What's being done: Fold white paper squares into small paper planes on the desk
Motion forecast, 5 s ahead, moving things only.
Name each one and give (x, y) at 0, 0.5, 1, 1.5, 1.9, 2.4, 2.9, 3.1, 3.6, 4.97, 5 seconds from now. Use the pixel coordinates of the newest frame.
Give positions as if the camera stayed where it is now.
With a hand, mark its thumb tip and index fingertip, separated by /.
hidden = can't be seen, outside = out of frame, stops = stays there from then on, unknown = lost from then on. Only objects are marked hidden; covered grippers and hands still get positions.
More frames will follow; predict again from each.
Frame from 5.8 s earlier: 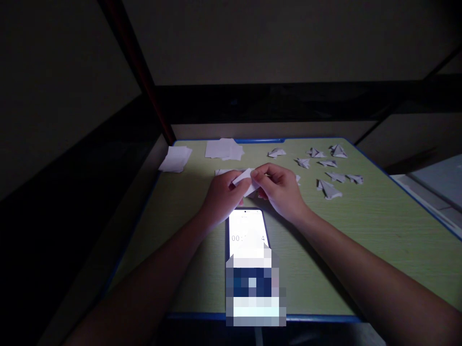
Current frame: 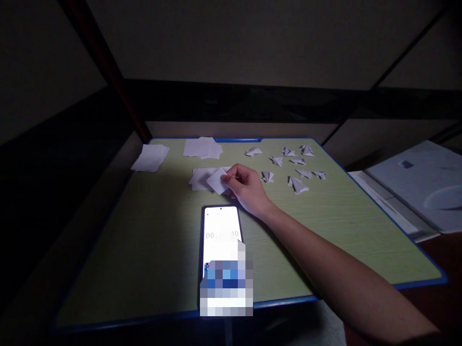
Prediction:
right hand: (220, 177)/(227, 182) (220, 176)/(226, 182) (222, 173)/(230, 182) (224, 175)/(229, 182) (224, 173)/(230, 184) (225, 172)/(229, 184) (226, 173)/(232, 183) (227, 171)/(232, 183) (227, 172)/(232, 183) (217, 175)/(225, 187) (217, 175)/(225, 187)

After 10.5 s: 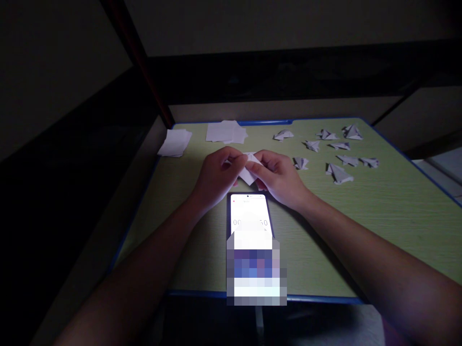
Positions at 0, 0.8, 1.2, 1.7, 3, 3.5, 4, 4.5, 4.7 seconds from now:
left hand: (246, 159)/(243, 167) (248, 165)/(245, 170) (250, 165)/(247, 174) (249, 168)/(247, 174) (251, 170)/(248, 177) (250, 171)/(247, 177) (248, 166)/(244, 173) stops
right hand: (241, 163)/(250, 174) (246, 158)/(254, 165) (247, 157)/(254, 165) (246, 156)/(253, 166) (250, 159)/(253, 168) (251, 161)/(253, 167) (252, 160)/(251, 167) (247, 162)/(252, 167) (246, 161)/(253, 169)

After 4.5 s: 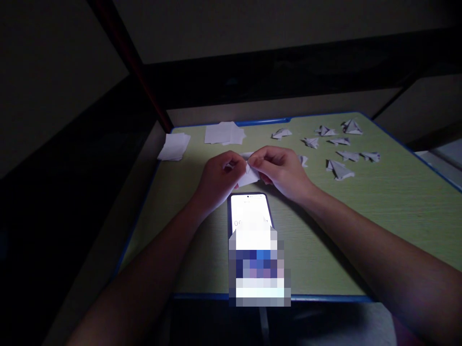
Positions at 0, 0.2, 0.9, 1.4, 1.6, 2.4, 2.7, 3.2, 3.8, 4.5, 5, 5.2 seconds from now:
left hand: (245, 166)/(244, 172) (245, 167)/(244, 174) (251, 164)/(244, 173) (253, 172)/(245, 179) (251, 172)/(244, 178) (247, 163)/(242, 170) (250, 163)/(245, 169) (247, 164)/(243, 170) (252, 168)/(246, 178) (252, 171)/(245, 181) stops

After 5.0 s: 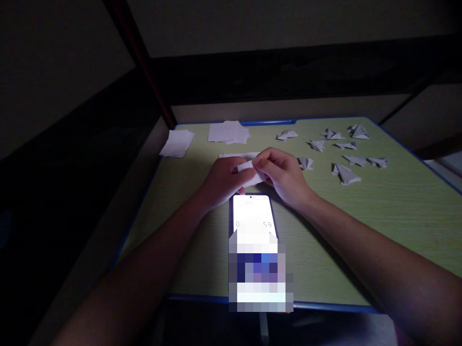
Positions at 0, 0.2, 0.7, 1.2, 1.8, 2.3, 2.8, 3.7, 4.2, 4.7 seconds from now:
left hand: (255, 173)/(251, 181) (255, 173)/(251, 183) (255, 173)/(249, 182) (252, 171)/(246, 181) (252, 170)/(245, 181) (252, 169)/(246, 182) (255, 171)/(251, 183) (256, 171)/(250, 181) (256, 176)/(249, 185) (249, 167)/(241, 178)

